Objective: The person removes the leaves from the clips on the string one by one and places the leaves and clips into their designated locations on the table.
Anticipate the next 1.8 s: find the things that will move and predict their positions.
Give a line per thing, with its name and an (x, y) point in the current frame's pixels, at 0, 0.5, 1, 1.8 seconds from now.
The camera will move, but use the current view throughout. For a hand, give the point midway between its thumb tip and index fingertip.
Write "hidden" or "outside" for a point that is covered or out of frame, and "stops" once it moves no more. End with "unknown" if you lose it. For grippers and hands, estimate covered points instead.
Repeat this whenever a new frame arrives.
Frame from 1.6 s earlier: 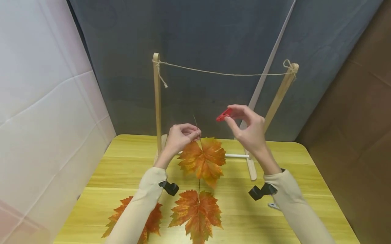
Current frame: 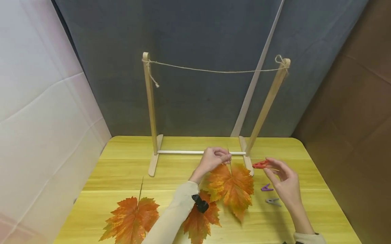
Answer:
orange maple leaf: (232, 186) (237, 192) (240, 193) (241, 198)
red clothespin: (261, 165) (269, 180) (276, 200) (277, 215)
left hand: (222, 156) (229, 164) (230, 165) (230, 170)
right hand: (256, 164) (264, 178) (272, 198) (273, 215)

